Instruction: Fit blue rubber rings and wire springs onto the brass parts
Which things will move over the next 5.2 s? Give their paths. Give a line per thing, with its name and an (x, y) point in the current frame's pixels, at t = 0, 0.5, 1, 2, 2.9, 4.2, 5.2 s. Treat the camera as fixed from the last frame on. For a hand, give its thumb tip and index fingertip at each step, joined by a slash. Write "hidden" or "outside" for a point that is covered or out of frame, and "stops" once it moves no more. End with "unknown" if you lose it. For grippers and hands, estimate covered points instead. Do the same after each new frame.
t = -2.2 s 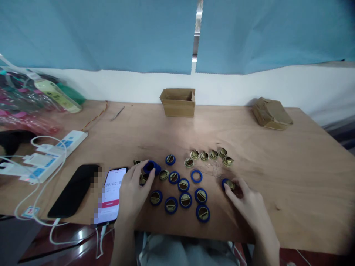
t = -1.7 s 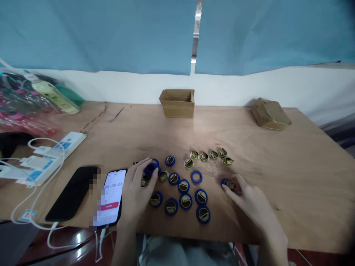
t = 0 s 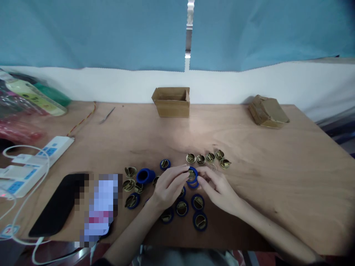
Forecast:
left hand: (184, 179)/(190, 174) (185, 183)/(193, 180) (186, 173)/(192, 165) (188, 175)/(192, 176) (188, 174)/(189, 173) (194, 189)/(194, 170) (192, 181)/(190, 167)
right hand: (197, 178)/(192, 176) (197, 179)/(191, 182) (201, 175)/(195, 180) (200, 177)/(192, 175) (201, 176)/(197, 164) (191, 182)/(194, 190) (209, 175)/(205, 169)

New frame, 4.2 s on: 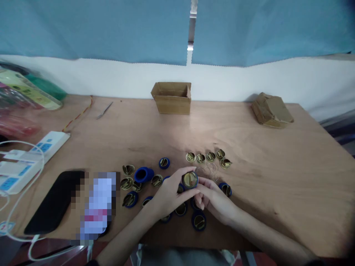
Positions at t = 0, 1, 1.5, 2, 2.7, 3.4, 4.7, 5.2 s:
round brass part: (190, 180) (187, 176) (187, 176) (187, 176) (187, 176) (188, 176) (195, 186) (195, 184)
thin wire spring: hidden hidden hidden hidden (203, 169) (203, 179) (198, 186) hidden
left hand: (194, 189)/(193, 169) (191, 181)/(190, 167) (192, 182)/(191, 168) (192, 181)/(191, 167) (192, 181)/(191, 168) (193, 184)/(188, 169) (200, 197)/(198, 177) (201, 198)/(198, 173)
right hand: (191, 182)/(194, 190) (209, 175)/(205, 168) (208, 174)/(206, 169) (211, 174)/(210, 173) (208, 174)/(204, 174) (204, 182)/(204, 184) (202, 189)/(201, 192) (200, 190)/(202, 192)

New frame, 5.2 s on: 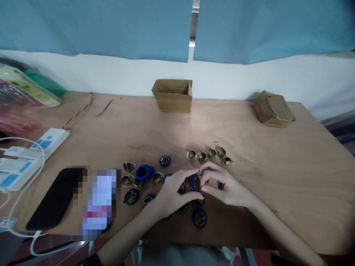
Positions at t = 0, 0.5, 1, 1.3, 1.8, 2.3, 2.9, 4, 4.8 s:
blue rubber ring: (194, 183) (193, 181) (192, 182) (192, 183) (192, 182) (190, 178) (194, 179) (246, 183) (247, 185)
round brass part: (196, 182) (196, 180) hidden hidden hidden (193, 178) (193, 180) (248, 182) hidden
left hand: (202, 196)/(199, 171) (199, 189)/(200, 170) (196, 186)/(199, 179) (195, 186)/(199, 179) (195, 183)/(199, 178) (195, 183)/(196, 173) (199, 186)/(196, 168) (185, 174)/(189, 176) (147, 174)/(143, 161)
right hand: (201, 188)/(203, 189) (202, 184)/(202, 189) (204, 186)/(197, 187) (204, 186)/(196, 185) (203, 182)/(197, 186) (201, 185)/(194, 182) (202, 178)/(204, 175) (248, 177)/(253, 187) (230, 164)/(228, 159)

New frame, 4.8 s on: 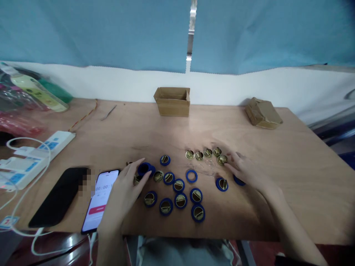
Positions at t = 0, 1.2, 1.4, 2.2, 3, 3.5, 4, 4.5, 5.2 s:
blue rubber ring: (144, 169) (193, 176) (194, 177) (194, 177) (197, 172) (196, 172) (194, 176) (192, 183) (196, 172)
round brass part: (222, 160) (204, 174) (203, 177) (194, 178) (197, 174) (196, 176) (194, 180) (192, 186) (197, 173)
left hand: (148, 171)/(144, 159) (196, 185)/(192, 173) (196, 187)/(193, 174) (199, 188)/(195, 171) (190, 176)/(194, 167) (189, 177)/(194, 168) (188, 173)/(189, 163) (187, 171)/(186, 163) (191, 175)/(194, 175)
right hand: (226, 162)/(223, 157) (200, 181)/(197, 171) (198, 184)/(196, 172) (202, 182)/(196, 170) (204, 174)/(199, 165) (203, 175)/(199, 165) (198, 184)/(196, 167) (194, 193)/(191, 170) (203, 171)/(195, 164)

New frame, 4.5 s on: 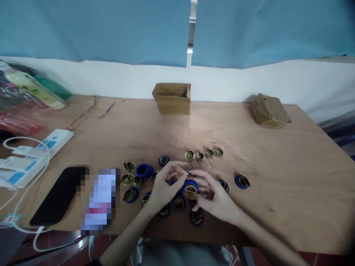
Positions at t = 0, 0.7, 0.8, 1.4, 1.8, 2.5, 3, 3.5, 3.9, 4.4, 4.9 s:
blue rubber ring: (190, 188) (195, 176) (196, 177) (194, 174) (191, 176) (187, 173) (187, 174) (187, 174) (187, 174) (187, 174) (190, 176)
round brass part: (190, 191) (196, 177) (197, 179) (194, 179) (191, 175) (187, 172) (187, 172) (187, 172) (187, 172) (187, 172) (191, 176)
left hand: (186, 174)/(185, 166) (190, 178)/(193, 178) (190, 178)/(193, 179) (187, 175)/(192, 173) (191, 180)/(192, 172) (188, 179)/(185, 172) (187, 179)/(185, 173) (186, 179)/(185, 174) (187, 179)/(186, 174) (187, 179)/(185, 174) (191, 183)/(188, 176)
right hand: (192, 198)/(190, 173) (202, 174)/(194, 167) (203, 173)/(194, 169) (201, 176)/(195, 171) (200, 181)/(192, 176) (210, 171)/(210, 171) (211, 178)/(210, 177) (209, 178)/(208, 179) (210, 179)/(207, 180) (209, 176)/(210, 179) (217, 173)/(216, 176)

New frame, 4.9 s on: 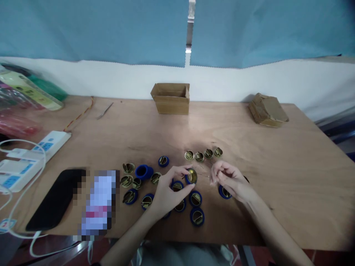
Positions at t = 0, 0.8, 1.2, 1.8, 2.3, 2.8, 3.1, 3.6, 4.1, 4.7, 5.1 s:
blue rubber ring: (190, 177) (193, 181) (196, 183) (195, 183) (194, 183) (196, 185) (194, 188) hidden hidden (191, 186) (191, 182)
round brass part: (191, 176) (194, 180) (198, 183) (197, 181) (197, 181) (199, 184) (197, 188) (196, 189) (195, 188) (194, 186) (191, 183)
thin wire spring: (211, 180) (198, 183) hidden hidden hidden hidden hidden hidden hidden hidden hidden
left hand: (191, 183)/(188, 176) (195, 188)/(191, 180) (197, 192)/(194, 186) (196, 190)/(194, 186) (196, 188)/(196, 187) (195, 190)/(197, 188) (194, 192)/(201, 182) (191, 188)/(201, 184) (191, 188)/(201, 186) (189, 187)/(196, 180) (193, 187)/(190, 175)
right hand: (218, 173)/(216, 176) (201, 182)/(200, 186) (201, 186)/(202, 185) (197, 188)/(199, 187) (198, 188)/(201, 187) (197, 193)/(203, 190) (198, 196)/(202, 192) (197, 196)/(200, 192) (197, 194)/(200, 194) (195, 197)/(194, 187) (199, 187)/(197, 181)

